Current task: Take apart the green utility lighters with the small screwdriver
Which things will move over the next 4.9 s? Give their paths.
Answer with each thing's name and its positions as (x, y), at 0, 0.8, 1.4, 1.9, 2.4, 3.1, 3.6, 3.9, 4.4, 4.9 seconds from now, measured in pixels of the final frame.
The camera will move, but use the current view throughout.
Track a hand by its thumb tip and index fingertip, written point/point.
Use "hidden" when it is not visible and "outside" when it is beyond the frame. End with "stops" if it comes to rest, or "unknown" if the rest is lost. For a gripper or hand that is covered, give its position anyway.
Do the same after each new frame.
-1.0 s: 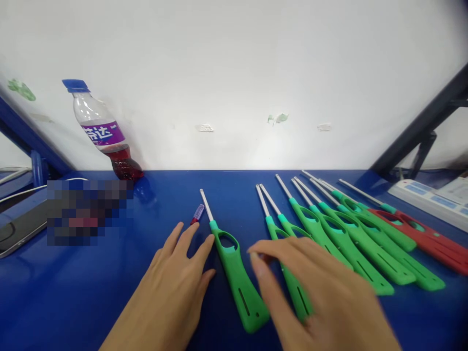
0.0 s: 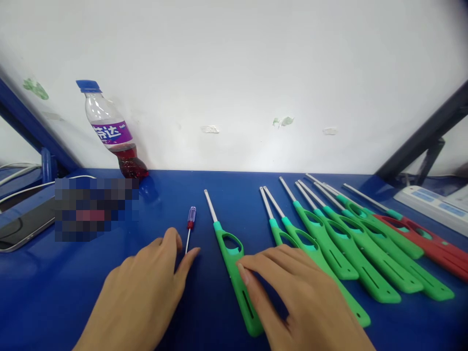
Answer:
green utility lighter: (237, 273) (236, 276) (245, 285) (235, 278) (232, 275) (230, 273) stops
small screwdriver with purple and red handle: (190, 226) (220, 222) (293, 266) (296, 263) (284, 253) (278, 257) (279, 249) stops
left hand: (182, 251)/(179, 261) (189, 248)/(190, 268) (221, 296)/(254, 264) (220, 283)/(230, 275) (220, 282)/(228, 273) (219, 278)/(227, 268) (219, 282)/(227, 269) stops
right hand: (251, 268)/(241, 278) (248, 252)/(243, 238) (286, 235)/(282, 244) (294, 229)/(294, 243) (285, 228)/(283, 236) (279, 236)/(276, 239) (270, 243)/(261, 224) (274, 250)/(254, 224) (286, 237)/(271, 225) (287, 233)/(271, 221)

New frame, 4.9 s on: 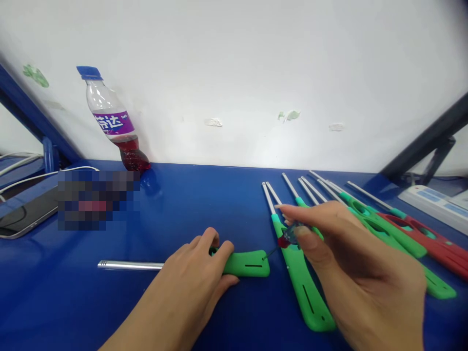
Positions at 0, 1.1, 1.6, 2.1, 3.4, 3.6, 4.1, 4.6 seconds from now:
right hand: (292, 226)/(277, 213) (294, 226)/(286, 222) (294, 225)/(283, 221) (288, 231)/(288, 229) (287, 231)/(283, 226) (278, 239)/(287, 236) (274, 237)/(280, 228) (279, 236)/(277, 219)

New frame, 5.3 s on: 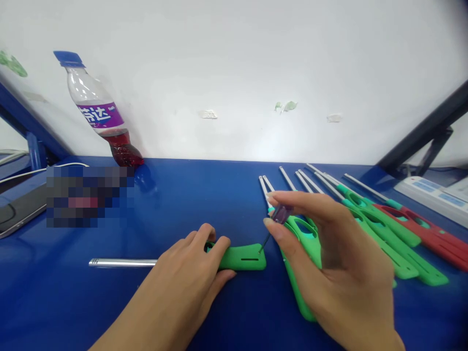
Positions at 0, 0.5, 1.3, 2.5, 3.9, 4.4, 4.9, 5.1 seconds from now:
small screwdriver with purple and red handle: (274, 220) (277, 231) (280, 231) (275, 230) (284, 254) (287, 260) (290, 257) (289, 255)
right hand: (277, 227)/(272, 201) (274, 228)/(273, 212) (278, 226)/(265, 199) (261, 229)/(264, 241) (265, 250)/(266, 261) (261, 252)/(257, 257) (263, 251)/(256, 249) (262, 248)/(260, 253)

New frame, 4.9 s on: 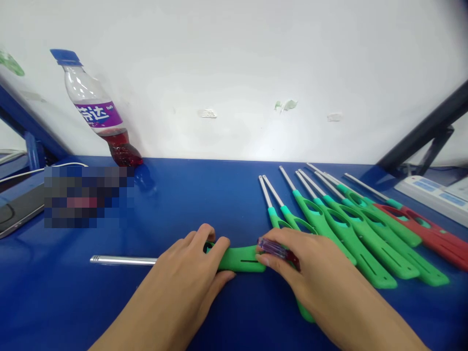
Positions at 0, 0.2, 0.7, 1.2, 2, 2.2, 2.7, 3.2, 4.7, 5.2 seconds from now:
small screwdriver with purple and red handle: (290, 257) (288, 256) (284, 250) (288, 255) (277, 247) (278, 246) (286, 254) (281, 252) (280, 251) (282, 254)
right hand: (262, 251)/(255, 250) (261, 248)/(260, 253) (262, 244)/(261, 252) (262, 248)/(258, 249) (265, 244)/(265, 252) (266, 243)/(265, 250) (266, 247)/(259, 250) (270, 245)/(266, 255) (273, 246)/(269, 256) (266, 250)/(265, 258)

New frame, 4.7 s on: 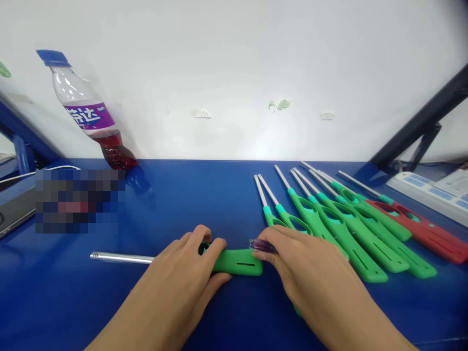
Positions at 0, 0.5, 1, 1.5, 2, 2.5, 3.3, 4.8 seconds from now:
small screwdriver with purple and red handle: (274, 250) (276, 253) (277, 256) (277, 253) (292, 232) (275, 229) (272, 228) (263, 243)
right hand: (267, 245)/(263, 255) (261, 249)/(259, 257) (263, 251)/(261, 260) (260, 248)/(258, 254) (268, 222)/(265, 236) (258, 223)/(249, 217) (262, 224)/(247, 208) (265, 241)/(238, 204)

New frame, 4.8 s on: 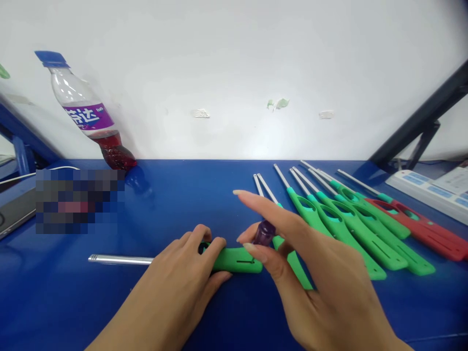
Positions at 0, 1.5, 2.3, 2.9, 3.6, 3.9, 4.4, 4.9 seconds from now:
small screwdriver with purple and red handle: (260, 241) (262, 245) (270, 234) (270, 233) (267, 234) (269, 233) (274, 229) (275, 230)
right hand: (263, 240)/(236, 203) (275, 235)/(244, 221) (279, 225)/(258, 204) (279, 222)/(260, 205) (275, 223)/(257, 207) (278, 222)/(258, 206) (272, 225)/(262, 219) (277, 225)/(264, 219)

